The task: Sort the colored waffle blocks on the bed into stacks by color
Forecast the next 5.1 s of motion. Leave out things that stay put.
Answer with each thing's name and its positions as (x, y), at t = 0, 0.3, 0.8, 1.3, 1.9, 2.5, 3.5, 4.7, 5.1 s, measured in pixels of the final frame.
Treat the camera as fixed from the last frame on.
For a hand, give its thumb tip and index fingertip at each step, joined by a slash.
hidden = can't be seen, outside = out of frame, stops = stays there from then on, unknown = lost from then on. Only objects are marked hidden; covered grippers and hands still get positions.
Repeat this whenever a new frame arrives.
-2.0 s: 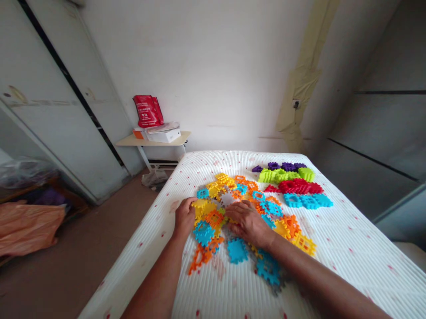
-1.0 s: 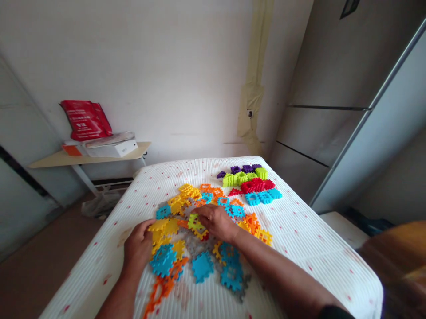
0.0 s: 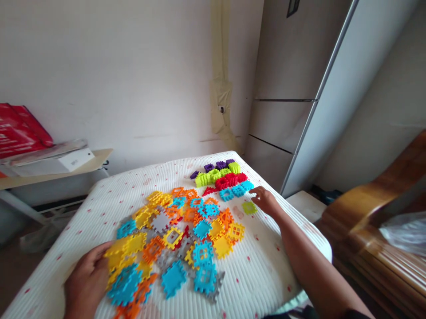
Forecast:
lime green waffle block: (249, 208) (249, 208) (240, 174) (224, 170) hidden hidden hidden hidden hidden
blue window waffle block: (209, 211) (209, 211) (209, 211) (209, 211) (209, 211) (209, 211) (189, 211) (233, 217) (232, 216)
left hand: (103, 255)/(111, 245) (104, 256)/(110, 246) (104, 253)/(109, 247) (102, 254)/(109, 249) (100, 258)/(106, 247) (96, 265)/(100, 253) (95, 257)/(100, 250) (92, 259)/(94, 251) (94, 258)/(96, 252)
right hand: (253, 199)/(249, 195) (247, 212)/(254, 210) (239, 176)/(243, 174) (223, 169)/(228, 168) (244, 171)/(246, 176) (227, 221)/(225, 210) (196, 215)/(192, 211) (240, 205)/(240, 205) (230, 222)/(235, 217)

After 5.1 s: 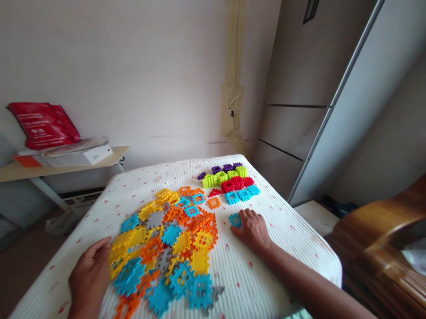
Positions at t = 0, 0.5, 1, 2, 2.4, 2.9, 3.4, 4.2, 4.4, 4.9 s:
blue window waffle block: (236, 220) (247, 193) (244, 194) hidden hidden hidden hidden hidden hidden hidden
blue window waffle block: (192, 211) (192, 211) (192, 211) (192, 210) (193, 207) (237, 222) (238, 222) (245, 193) stops
right hand: (234, 226)/(240, 220) (244, 194)/(248, 191) (242, 195)/(246, 193) (190, 214)/(196, 209) (194, 216)/(195, 203) (245, 228)/(235, 213) (238, 227)/(244, 221) (243, 194)/(247, 191) stops

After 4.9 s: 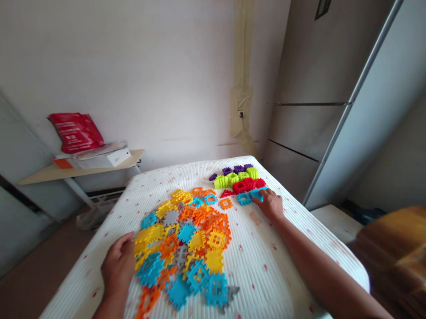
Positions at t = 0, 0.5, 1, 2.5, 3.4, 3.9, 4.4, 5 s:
solid blue waffle block: (186, 233) (186, 233) (187, 229) (223, 202) (266, 190) (267, 190) hidden hidden
left hand: (130, 241)/(131, 235) (142, 240)/(146, 234) (184, 242)/(188, 238) (202, 221)/(197, 215) (201, 225)/(201, 219) (201, 225)/(201, 219) (199, 225)/(201, 219) (116, 238)/(114, 234)
right hand: (254, 197)/(258, 194) (241, 212)/(243, 214) (234, 219)/(239, 224) (228, 209)/(229, 199) (265, 190)/(268, 189) (266, 190)/(268, 187) (268, 188)/(269, 185) (211, 202)/(217, 198)

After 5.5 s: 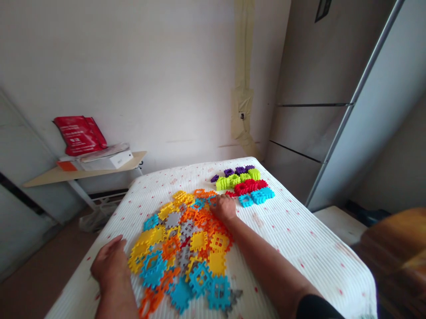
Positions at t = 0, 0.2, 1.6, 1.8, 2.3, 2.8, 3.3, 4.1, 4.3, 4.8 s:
blue open waffle block: (212, 201) (214, 199) (243, 199) stops
blue window waffle block: (152, 222) (152, 222) (152, 222) (152, 222) (152, 222) (152, 222) (152, 222) (149, 218) (151, 212) (115, 230)
orange square frame waffle block: (228, 205) (228, 205) (228, 205) (228, 205) (225, 207) (214, 211) hidden hidden hidden hidden
left hand: (125, 240)/(121, 235) (124, 241)/(120, 236) (125, 241)/(121, 237) (125, 241)/(121, 237) (126, 240)/(123, 236) (132, 240)/(133, 234) (133, 239)/(134, 233) (152, 222)/(144, 216) (155, 219)/(148, 206) (130, 234)/(102, 228)
right hand: (213, 205)/(217, 201) (216, 203)/(219, 200) (244, 202)/(245, 201) (234, 206)/(234, 206) (224, 211)/(227, 208) (214, 208)/(218, 209) (219, 206)/(219, 208) (222, 205)/(222, 212) stops

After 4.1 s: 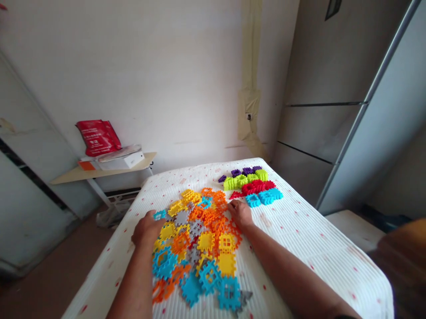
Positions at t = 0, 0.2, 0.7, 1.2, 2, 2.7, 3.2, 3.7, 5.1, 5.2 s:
blue window waffle block: (160, 214) (163, 209) (133, 224) (164, 217) (206, 221) (203, 223) (201, 221) (247, 187) hidden hidden
left hand: (164, 218)/(156, 213) (167, 216)/(160, 203) (146, 228)/(122, 221) (167, 227)/(153, 212) (205, 232)/(200, 211) (200, 229)/(197, 227) (198, 227)/(194, 230) (194, 224)/(193, 223) (183, 241)/(193, 236) (183, 240)/(193, 232)
right hand: (229, 205)/(230, 211) (229, 205)/(230, 211) (231, 203)/(230, 210) (232, 202)/(231, 207) (212, 220)/(208, 214) (208, 227)/(208, 215) (202, 236)/(203, 216) (245, 194)/(248, 184) (240, 202)/(237, 204) (240, 203)/(237, 205)

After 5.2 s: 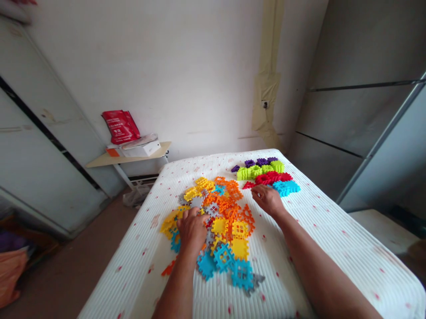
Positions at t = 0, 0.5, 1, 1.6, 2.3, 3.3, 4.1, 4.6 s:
blue square frame waffle block: (176, 241) (176, 241) (167, 250) (164, 246) (165, 249) stops
red waffle block: hidden (212, 213) (212, 213) (212, 213) (212, 223) (212, 202) (231, 209) (227, 204)
left hand: (198, 222)/(207, 217) (187, 219)/(194, 216) (166, 253)/(164, 244) (165, 251)/(163, 239) (166, 245)/(168, 236) (164, 246)/(167, 237) (222, 206)/(229, 203) (218, 206)/(219, 204)
right hand: (254, 193)/(250, 194) (250, 195)/(247, 198) (247, 201)/(244, 204) (241, 207)/(238, 210) (215, 221)/(217, 224) (214, 205)/(214, 206) (237, 213)/(236, 214) (235, 202)/(236, 201)

